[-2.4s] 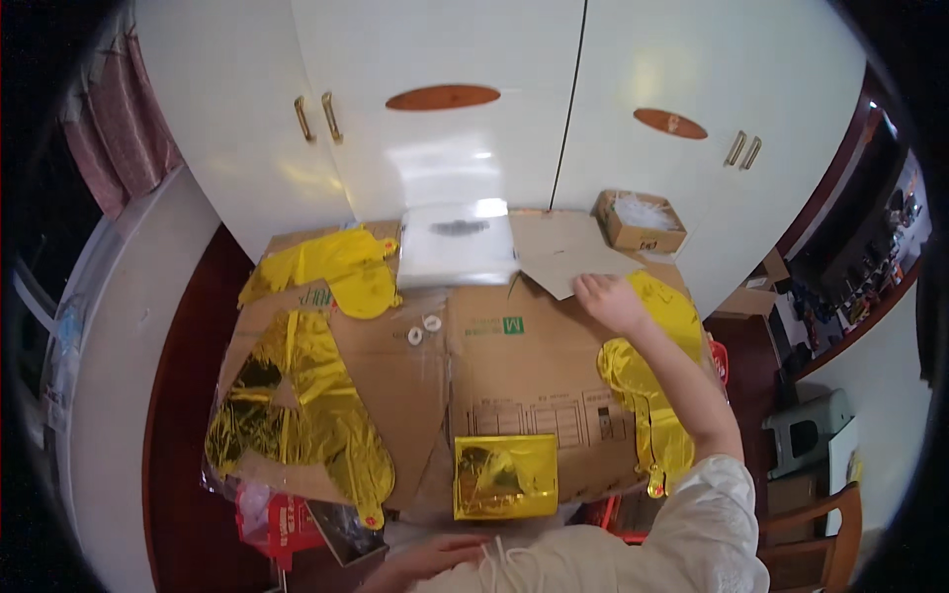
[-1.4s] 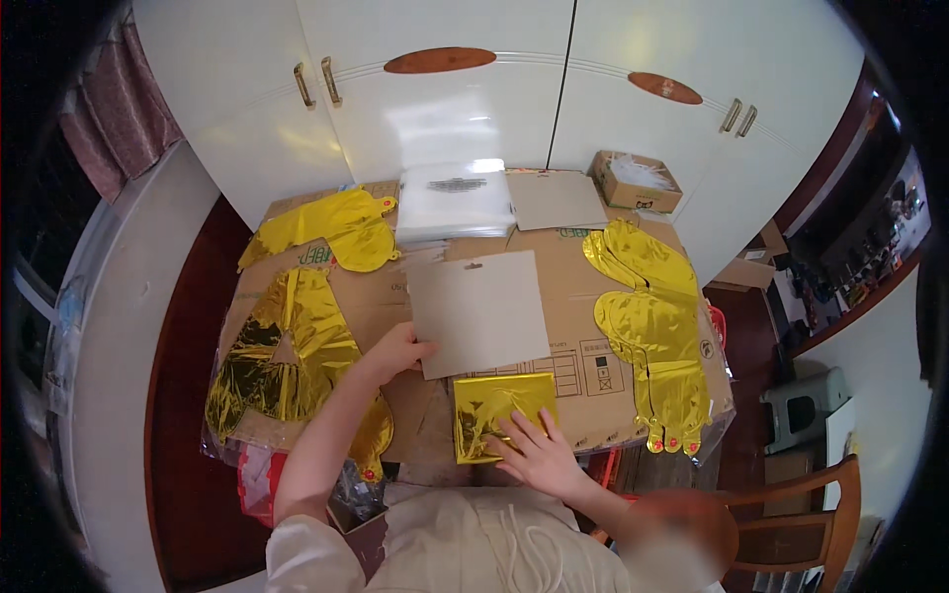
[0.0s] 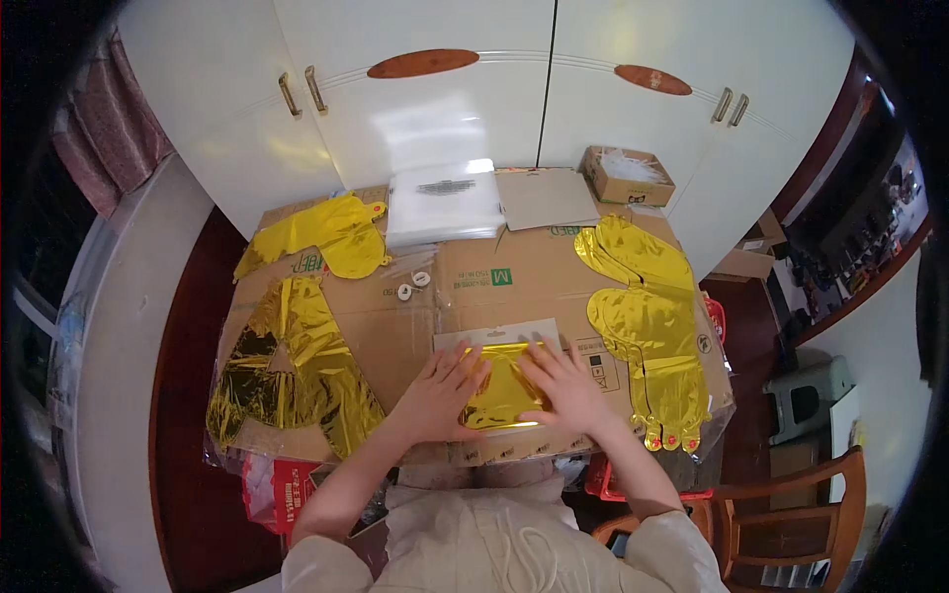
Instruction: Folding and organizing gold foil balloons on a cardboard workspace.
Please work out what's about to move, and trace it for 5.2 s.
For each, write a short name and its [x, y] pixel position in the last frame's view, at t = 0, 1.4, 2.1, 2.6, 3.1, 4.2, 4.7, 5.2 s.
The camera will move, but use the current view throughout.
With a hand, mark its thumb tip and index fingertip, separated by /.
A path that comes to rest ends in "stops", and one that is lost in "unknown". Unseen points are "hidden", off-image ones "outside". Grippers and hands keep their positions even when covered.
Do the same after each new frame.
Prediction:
small white ribbon roll: [403, 292] [403, 292] [408, 294] [445, 426] [481, 449] hidden hidden hidden
right hand: [521, 415]/[522, 359] [547, 427]/[539, 349] [493, 401]/[482, 356] [514, 437]/[496, 406] [516, 422]/[500, 398] [522, 411]/[506, 388] [516, 422]/[503, 394] [511, 419]/[505, 374]

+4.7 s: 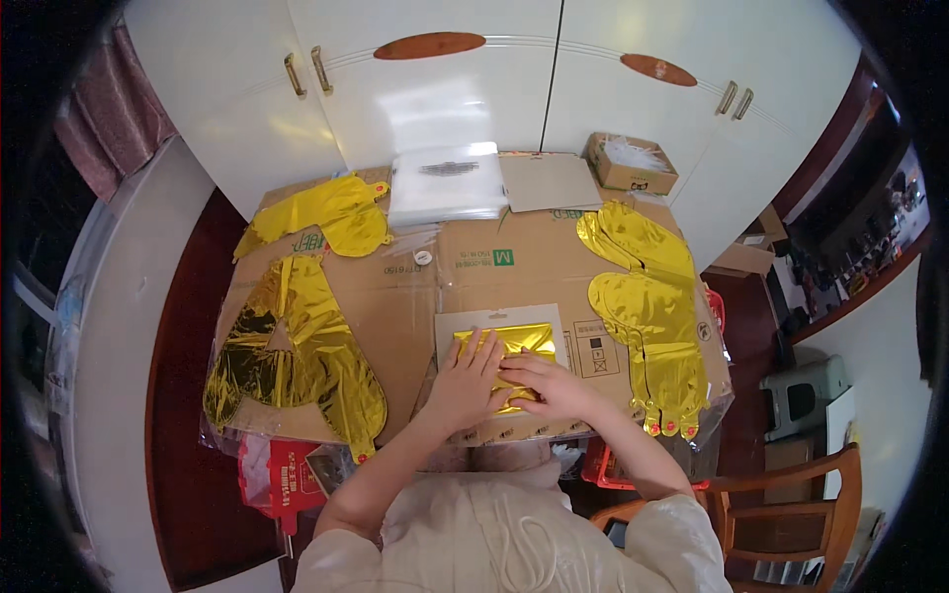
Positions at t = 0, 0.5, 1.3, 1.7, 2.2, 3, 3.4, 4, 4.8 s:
grey cardboard backing card: [501, 362] [501, 362] [501, 362] [501, 362] [501, 362] [470, 410] [431, 387] [414, 387] [464, 413]
folded gold foil balloon: [506, 368] [506, 368] [506, 368] [506, 368] [506, 368] [477, 421] [434, 398] [418, 396] [466, 422]
clear plastic bag with warning text: [446, 184] [446, 184] [446, 184] [443, 185] [444, 183] [441, 181] [445, 183] [458, 262] [495, 335]
left hand: [507, 388]/[497, 342] [514, 400]/[498, 345] [504, 432]/[487, 387] [508, 462]/[520, 460] [520, 458]/[535, 451] [492, 464]/[495, 460] [455, 444]/[464, 450] [442, 436]/[458, 434] [482, 459]/[491, 448]
right hand: [516, 403]/[504, 374] [511, 399]/[506, 354] [484, 251]/[483, 211] [470, 227]/[472, 205] [506, 317]/[509, 307] [467, 203]/[467, 190] [471, 203]/[475, 204] [524, 292]/[522, 285] [504, 381]/[508, 377]

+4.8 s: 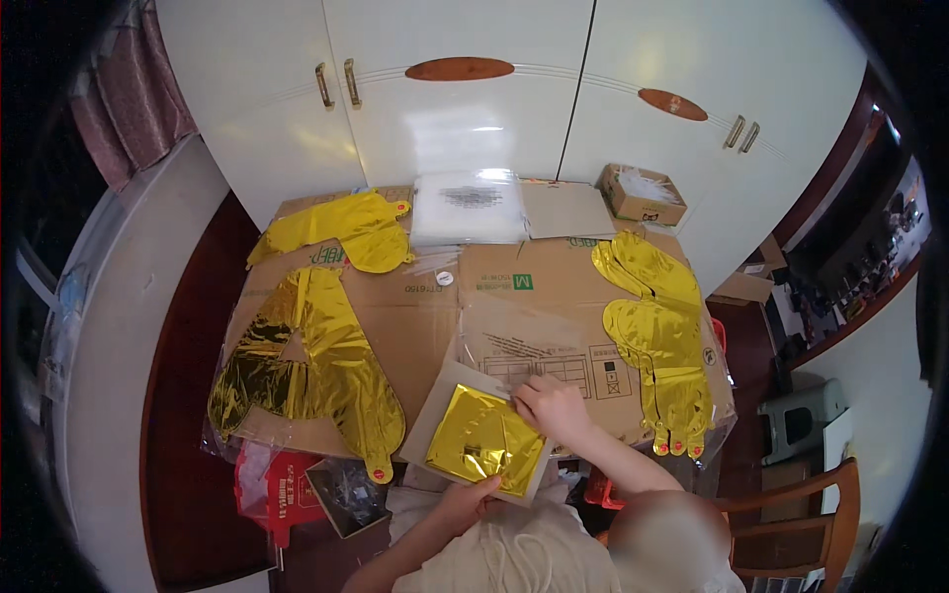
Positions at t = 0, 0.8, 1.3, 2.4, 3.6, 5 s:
grey cardboard backing card: [482, 431] [492, 425] [493, 414] [487, 422] [489, 412] [513, 374]
folded gold foil balloon: [485, 440] [492, 434] [495, 422] [489, 431] [492, 420] [516, 385]
clear plastic bag with warning text: [516, 356] [508, 374] [503, 384] [489, 417] [489, 412] [513, 374]
left hand: [496, 477]/[503, 467] [478, 480]/[489, 479] [480, 467]/[489, 467] [480, 476]/[488, 477] [488, 473]/[497, 478] [417, 274]/[415, 271]
right hand: [521, 401]/[525, 397] [524, 429]/[519, 418] [516, 446]/[508, 434] [503, 481]/[498, 462] [500, 475]/[490, 450] [524, 439]/[517, 421]

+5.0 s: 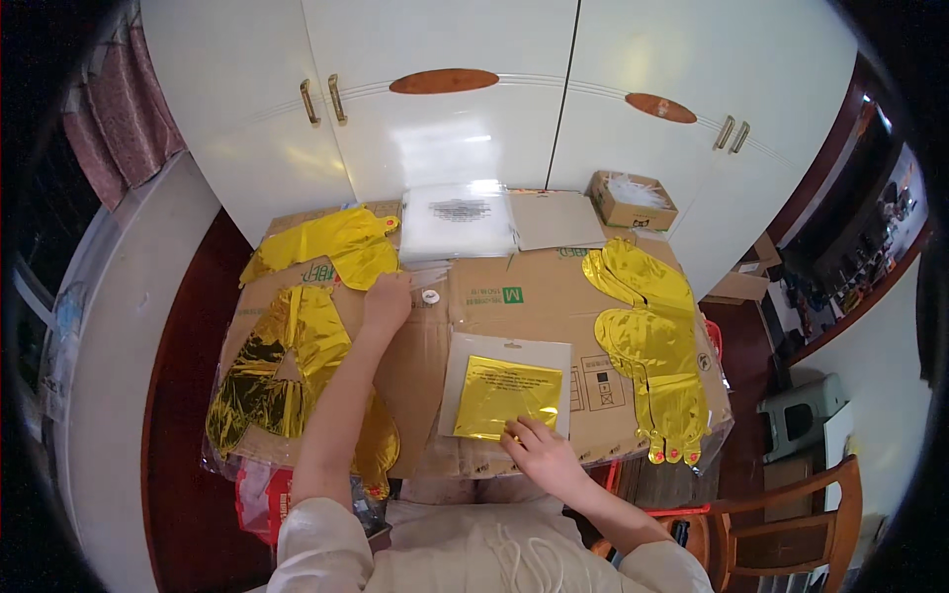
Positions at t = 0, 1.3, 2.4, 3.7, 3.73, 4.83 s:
clear plastic straw: [420, 280] [445, 432] hidden hidden hidden hidden
left hand: [408, 290]/[407, 287] [445, 456]/[444, 452] [557, 467]/[568, 455] [385, 474]/[381, 468] [358, 475]/[353, 468] [472, 473]/[474, 452]
right hand: [519, 453]/[511, 435] [520, 450]/[520, 439] [576, 440]/[570, 421] [578, 433]/[571, 418] [579, 433]/[572, 418] [567, 444]/[562, 431]

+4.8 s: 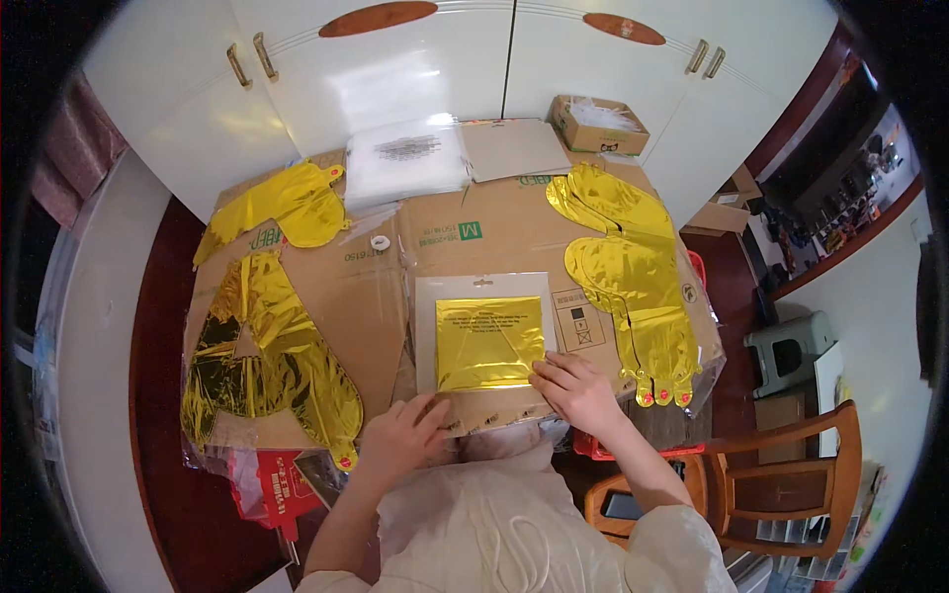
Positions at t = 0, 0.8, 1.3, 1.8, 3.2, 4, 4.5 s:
grey cardboard backing card: [485, 332] [486, 361] [485, 360] [484, 359] [487, 421] [638, 417] [643, 417]
folded gold foil balloon: [489, 342] [492, 368] [492, 368] [490, 368] [485, 434] [628, 417] [635, 415]
clear plastic bag with warning text: [485, 332] [486, 361] [485, 360] [484, 359] [487, 421] [638, 417] [643, 417]
left hand: [444, 433]/[442, 409] [432, 442]/[434, 434] [440, 425]/[431, 427] [438, 415]/[426, 420] [462, 472]/[467, 472] [489, 473]/[492, 463] [479, 469]/[482, 462]
right hand: [545, 390]/[537, 376] [551, 422]/[545, 404] [546, 403]/[551, 397] [548, 391]/[551, 375] [526, 498]/[523, 481] [645, 419]/[656, 418] [654, 405]/[664, 401]

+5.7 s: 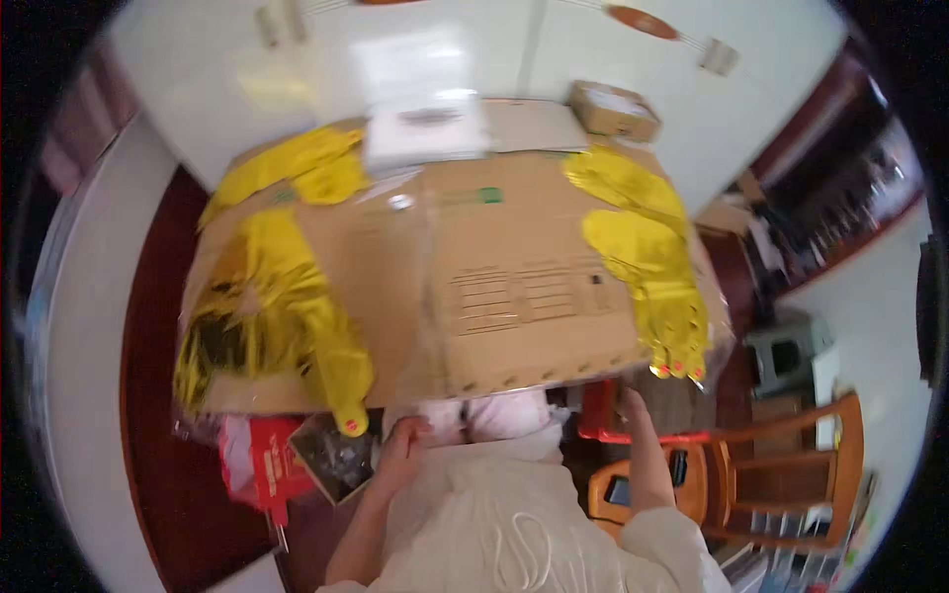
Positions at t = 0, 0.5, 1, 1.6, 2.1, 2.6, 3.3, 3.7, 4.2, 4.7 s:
gold foil letter A balloon: [267, 307] [267, 307] [267, 307] [267, 307] [267, 297] [259, 298] [266, 297] [256, 307] [433, 225] [508, 269]
left hand: [417, 437]/[421, 426] [316, 446]/[313, 441] [241, 455]/[244, 453] [189, 413]/[187, 408] [193, 407]/[187, 400] [198, 394]/[192, 389] [212, 391]/[201, 382] [223, 376]/[206, 364] [225, 376]/[213, 351] [239, 373]/[212, 341]
right hand: [616, 402]/[619, 397] [621, 392]/[627, 393] [430, 442]/[415, 417] [215, 400]/[216, 395] [209, 402]/[214, 388] [202, 385]/[205, 374] [195, 360]/[207, 356] [236, 273]/[244, 263] [562, 238]/[568, 226] [627, 336]/[645, 318]

